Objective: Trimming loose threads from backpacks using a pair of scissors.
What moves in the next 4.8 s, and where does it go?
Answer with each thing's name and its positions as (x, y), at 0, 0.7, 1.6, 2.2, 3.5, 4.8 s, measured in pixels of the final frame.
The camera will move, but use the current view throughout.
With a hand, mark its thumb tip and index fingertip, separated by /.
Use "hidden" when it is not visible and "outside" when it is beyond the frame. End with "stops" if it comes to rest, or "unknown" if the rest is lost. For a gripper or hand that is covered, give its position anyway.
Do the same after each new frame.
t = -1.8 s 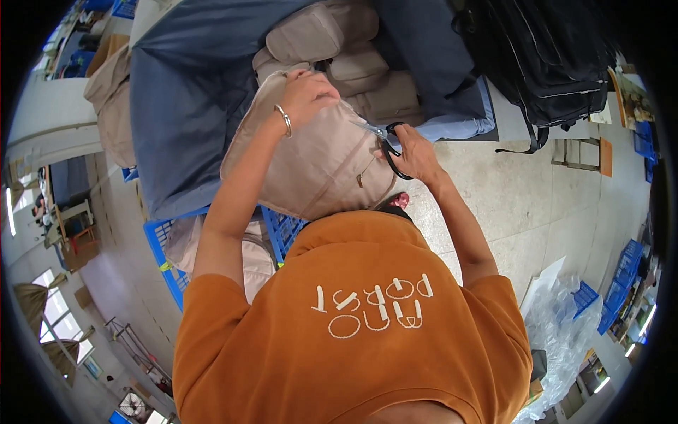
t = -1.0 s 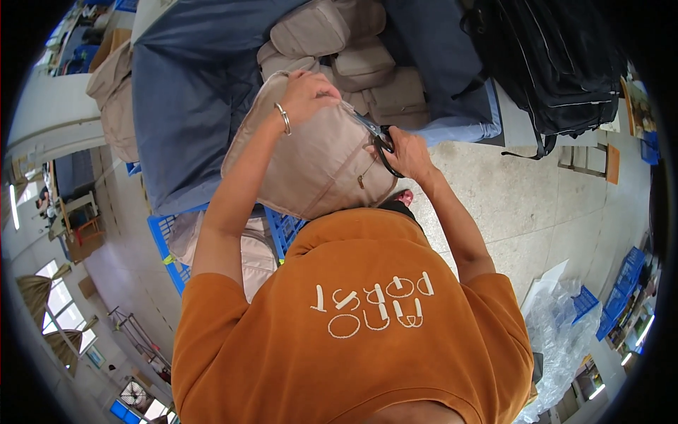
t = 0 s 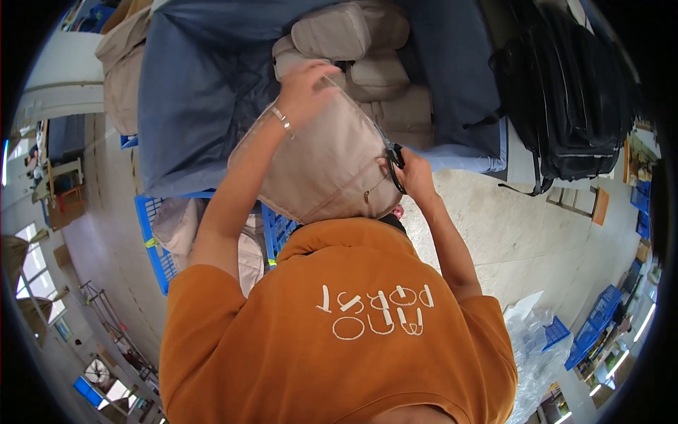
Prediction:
black-handled scissors: (392, 155) (415, 155) (434, 135) (458, 139) (458, 141) (496, 191)
beige backpack: (320, 159) (333, 148) (179, 250) (179, 227) stops
beige backpack with black label: (331, 32) (331, 32) (331, 32) (331, 32) (385, 38) (424, 187)
left hand: (334, 89)/(335, 73) (306, 181)/(305, 184) (187, 272)/(191, 269) (316, 97)/(315, 97) (352, 29)/(349, 24) (386, 200)/(385, 196)
right hand: (380, 162)/(400, 162) (408, 158)/(404, 155) (420, 137)/(436, 147) (447, 142)/(459, 148) (449, 139)/(458, 145) (485, 187)/(488, 189)

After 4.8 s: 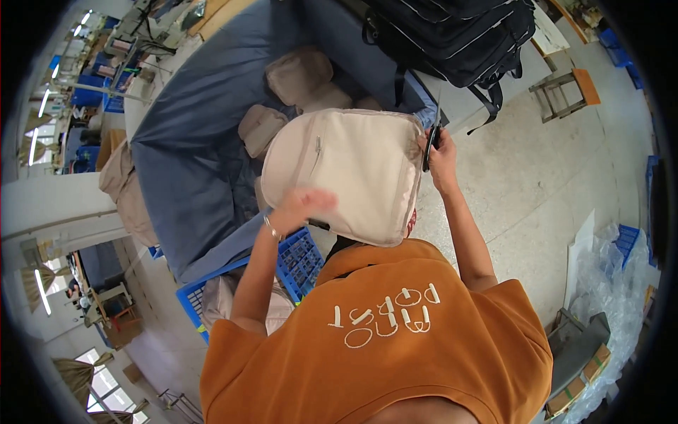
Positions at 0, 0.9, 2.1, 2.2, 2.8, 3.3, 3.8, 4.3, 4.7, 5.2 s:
black-handled scissors: (434, 135) (353, 102) (401, 205) (400, 201) (392, 195) (392, 190) (398, 194) (390, 170) (391, 173) (390, 167)
beige backpack with black label: (347, 173) (333, 166) (335, 176) (334, 176) (334, 175) (334, 172) (335, 172) (334, 170) (332, 171) (330, 165)
left hand: (327, 201)/(331, 199) (316, 120)/(312, 120) (376, 134)/(375, 128) (376, 134)/(375, 128) (377, 134)/(377, 129) (376, 137)/(378, 131) (376, 133)/(378, 128) (374, 119)/(378, 118) (353, 104)/(357, 94) (302, 194)/(274, 178)
right hand: (420, 138)/(427, 138) (360, 118)/(374, 104) (390, 210)/(410, 204) (389, 209)/(410, 202) (381, 200)/(404, 203) (379, 197)/(403, 200) (388, 198)/(406, 201) (378, 176)/(402, 182) (380, 178)/(399, 184) (380, 171)/(400, 175)

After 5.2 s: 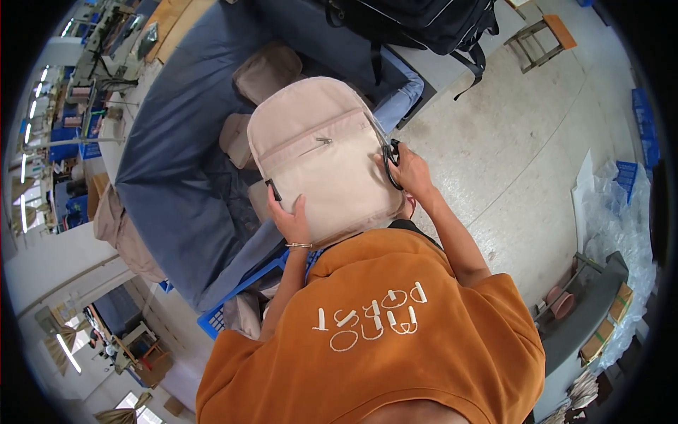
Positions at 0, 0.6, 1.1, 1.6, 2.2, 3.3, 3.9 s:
black-handled scissors: (387, 152) (386, 151) (384, 152) (382, 153) (379, 152) (381, 143) (378, 141)
left hand: (301, 197)/(269, 187) (318, 126)/(302, 103) (348, 95)/(345, 93) (347, 97)/(346, 95) (347, 98)/(346, 98) (345, 107)/(347, 90) (346, 110)/(350, 91)

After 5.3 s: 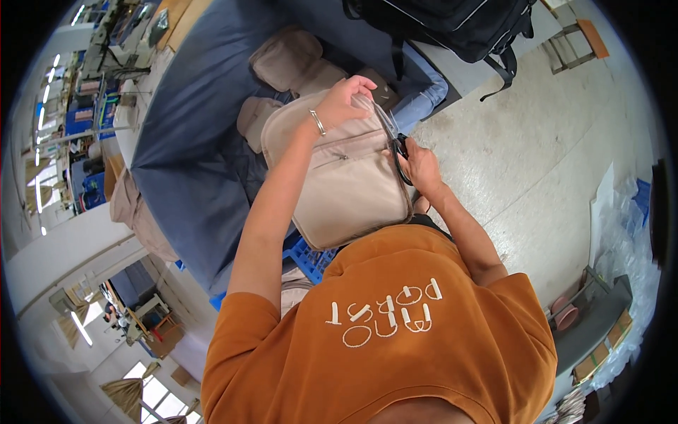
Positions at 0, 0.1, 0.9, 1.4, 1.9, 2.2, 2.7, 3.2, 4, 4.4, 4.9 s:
black-handled scissors: (398, 144) (401, 141) (387, 88) (453, 155) (392, 167) (378, 161) (378, 165) (378, 163) (368, 138) (375, 126) (386, 121)
beige backpack with black label: (341, 172) (341, 171) (338, 162) (289, 193) (320, 176) (318, 178) (319, 177) (318, 178) (320, 175) (318, 168) (308, 167)
left hand: (369, 115)/(374, 89) (368, 113)/(369, 86) (289, 211)/(291, 209) (262, 157)/(261, 155) (336, 119)/(333, 119) (334, 121)/(332, 121) (336, 117)/(337, 113) (314, 94)/(312, 92) (300, 100)/(303, 90) (260, 158)/(238, 157) (265, 193)/(255, 189)
right hand: (385, 154)/(407, 152) (387, 150)/(407, 150) (386, 102)/(392, 92) (438, 163)/(445, 163) (382, 181)/(401, 161) (368, 176)/(391, 163) (368, 177)/(389, 173) (367, 177)/(389, 164) (356, 152)/(382, 139) (368, 139)/(384, 136) (379, 128)/(384, 136)

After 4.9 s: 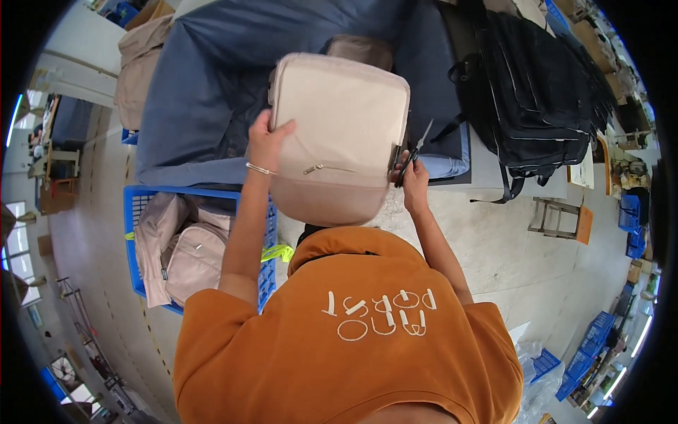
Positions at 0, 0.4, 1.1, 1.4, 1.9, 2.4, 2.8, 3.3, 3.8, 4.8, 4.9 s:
black-handled scissors: (412, 157) (459, 181) (441, 192) (430, 193) (422, 205) (430, 200) (433, 208) (437, 205) (425, 213) (403, 235) (387, 238)
beige backpack with black label: (337, 138) (388, 129) (354, 175) (343, 177) (343, 155) (347, 157) (348, 155) (363, 157) (364, 160) (371, 159) (370, 159)
left hand: (294, 124)/(286, 116) (349, 177)/(357, 166) (308, 211)/(311, 213) (303, 195)/(305, 197) (266, 158)/(274, 159) (292, 172)/(291, 170) (292, 177)/(291, 174) (366, 190)/(353, 189) (424, 200)/(421, 197) stops
right hand: (404, 157)/(401, 165) (458, 174)/(445, 183) (429, 187)/(433, 189) (413, 194)/(419, 198) (405, 208)/(406, 210) (409, 202)/(414, 200) (413, 205)/(419, 210) (419, 205)/(428, 206) (408, 208)/(418, 215) (394, 224)/(389, 234) (377, 225)/(379, 240)

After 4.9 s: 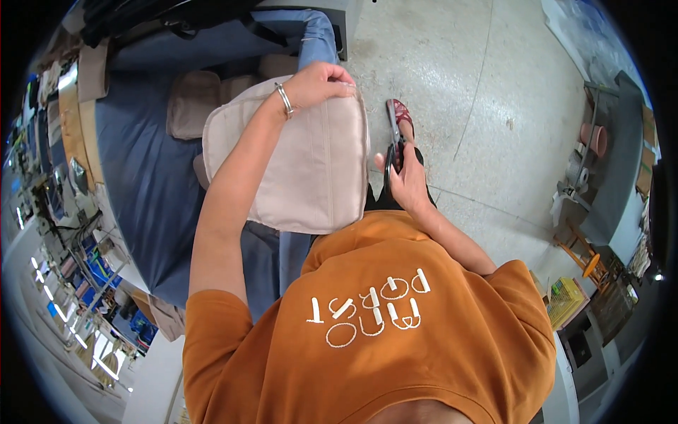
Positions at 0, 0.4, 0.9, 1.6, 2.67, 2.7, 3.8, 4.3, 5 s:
black-handled scissors: (396, 146) (388, 112) (407, 123) (377, 158) (379, 142) (380, 143) (383, 141) (388, 134) (397, 118)
left hand: (353, 92)/(353, 92) (361, 84)/(361, 82) (370, 96)/(362, 98) (373, 88)/(364, 93) (368, 86)/(361, 93) (368, 86)/(361, 93) (358, 96)/(363, 91) (358, 94)/(362, 92) (349, 94)/(347, 88)
right hand: (376, 158)/(396, 155) (366, 125)/(387, 116) (392, 118)/(392, 122) (359, 174)/(380, 176) (365, 162)/(390, 157) (367, 163)/(391, 158) (376, 159)/(394, 152) (384, 152)/(401, 143) (394, 141)/(418, 128)

